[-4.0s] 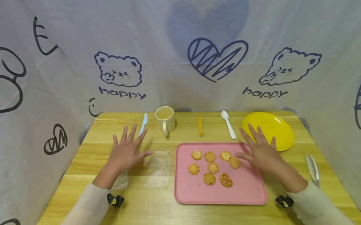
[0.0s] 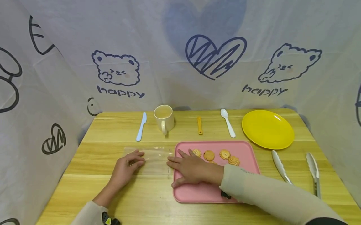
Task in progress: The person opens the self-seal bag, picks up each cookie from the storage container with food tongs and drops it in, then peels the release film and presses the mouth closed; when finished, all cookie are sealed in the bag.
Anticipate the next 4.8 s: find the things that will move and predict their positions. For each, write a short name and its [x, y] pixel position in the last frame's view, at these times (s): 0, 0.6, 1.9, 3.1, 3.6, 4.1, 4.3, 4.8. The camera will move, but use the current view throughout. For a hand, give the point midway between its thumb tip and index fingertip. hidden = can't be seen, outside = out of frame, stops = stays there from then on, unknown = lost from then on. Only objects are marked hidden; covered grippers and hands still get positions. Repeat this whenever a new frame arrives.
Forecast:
white-tipped food tongs: [304, 183] [304, 183] [304, 183] [304, 183] [304, 183] [306, 187] [307, 187] [317, 185]

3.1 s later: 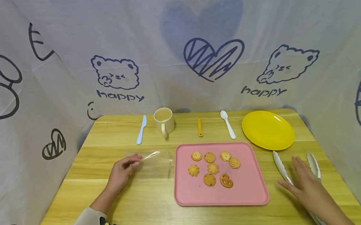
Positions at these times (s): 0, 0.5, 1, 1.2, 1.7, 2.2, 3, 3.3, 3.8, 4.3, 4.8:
white-tipped food tongs: [305, 187] [305, 187] [306, 188] [307, 188] [317, 185] [317, 176] [266, 161] [249, 159] [229, 158] [221, 157] [219, 157]
right hand: [280, 163] [301, 175] [300, 177] [300, 177] [309, 177] [306, 171] [256, 160] [242, 160] [222, 155] [214, 154] [212, 154]

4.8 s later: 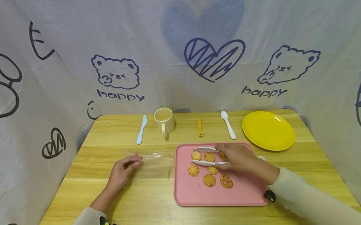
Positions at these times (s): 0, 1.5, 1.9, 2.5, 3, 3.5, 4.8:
white-tipped food tongs: [219, 157] [208, 154] [197, 157] [185, 159] [171, 162] [166, 163] [179, 162]
round ridged cookie with pale center: [196, 156] [184, 155] [174, 159] [164, 162] [151, 165] [146, 166] [146, 168]
right hand: [212, 154] [201, 153] [191, 155] [181, 159] [168, 161] [163, 163] [176, 159]

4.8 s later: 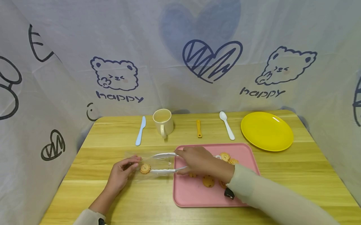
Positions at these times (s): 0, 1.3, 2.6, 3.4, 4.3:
white-tipped food tongs: [178, 162] [213, 170] [219, 170] [219, 169] [215, 170]
right hand: [174, 160] [204, 167] [212, 167] [211, 166] [209, 166]

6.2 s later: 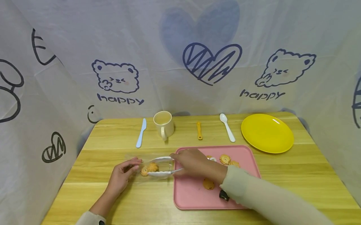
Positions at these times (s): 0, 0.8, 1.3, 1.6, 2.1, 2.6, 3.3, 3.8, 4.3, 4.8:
white-tipped food tongs: [175, 165] [168, 167] [175, 166] [183, 165] [200, 165] [217, 165] [241, 165] [255, 170] [263, 176] [265, 177]
flower-shaped cookie: [152, 167] [146, 169] stops
right hand: [171, 163] [166, 166] [172, 163] [179, 162] [194, 164] [210, 163] [233, 160] [246, 164] [252, 171] [254, 171]

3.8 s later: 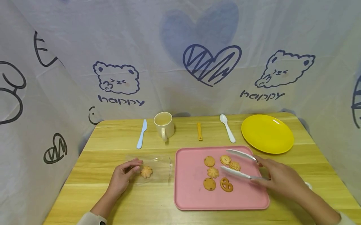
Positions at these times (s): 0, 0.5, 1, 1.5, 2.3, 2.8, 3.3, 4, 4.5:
white-tipped food tongs: [256, 170] [263, 177] [265, 177] [266, 177] [263, 173] [250, 169] [235, 165] [205, 164] [190, 166]
swirl cookie: [235, 166] [235, 166] [235, 166] [235, 165] [232, 162] [221, 160] [207, 160] [179, 164] [166, 167]
right hand: [246, 165] [252, 171] [254, 172] [255, 171] [252, 168] [241, 165] [227, 162] [200, 162] [185, 163]

